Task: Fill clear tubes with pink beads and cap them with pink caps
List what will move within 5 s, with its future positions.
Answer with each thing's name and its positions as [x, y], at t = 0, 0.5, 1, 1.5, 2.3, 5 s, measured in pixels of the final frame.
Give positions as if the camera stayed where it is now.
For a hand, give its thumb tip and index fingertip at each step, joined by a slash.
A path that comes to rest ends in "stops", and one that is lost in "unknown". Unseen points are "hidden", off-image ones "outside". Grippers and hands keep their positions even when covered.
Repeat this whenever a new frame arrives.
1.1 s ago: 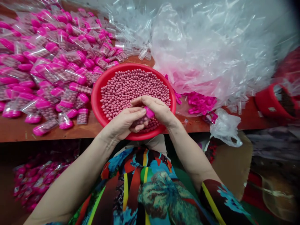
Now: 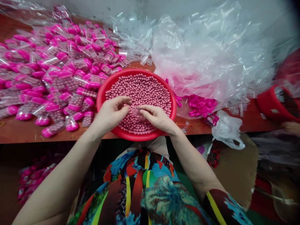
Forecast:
clear plastic tube: [135, 112] [142, 99] [156, 103] [148, 103] [137, 116] hidden
pink cap: hidden hidden hidden [183, 99] [143, 106] hidden
left hand: [133, 106]/[133, 102] [143, 103]/[143, 101] [158, 109]/[159, 108] [148, 103]/[153, 99] [139, 108]/[143, 110] [135, 67]/[137, 70]
right hand: [138, 111]/[133, 110] [159, 102]/[155, 100] [178, 101]/[177, 98] [182, 99]/[181, 92] [153, 109]/[143, 106] [157, 70]/[151, 72]

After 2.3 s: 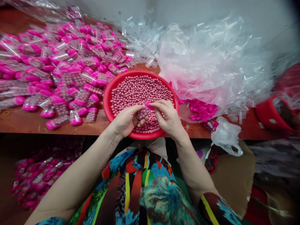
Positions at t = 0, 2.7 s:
left hand: [144, 107]/[148, 110] [143, 68]/[144, 72]
right hand: [158, 109]/[149, 106] [164, 73]/[158, 74]

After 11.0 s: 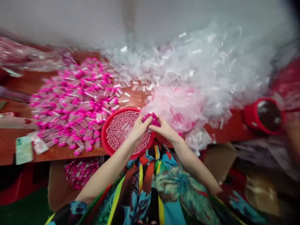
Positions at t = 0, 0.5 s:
small shiny magenta packet: [151, 120] [162, 135]
left hand: [155, 118]/[152, 119] [157, 129]/[155, 128]
right hand: [149, 128]/[150, 118] [160, 138]/[161, 130]

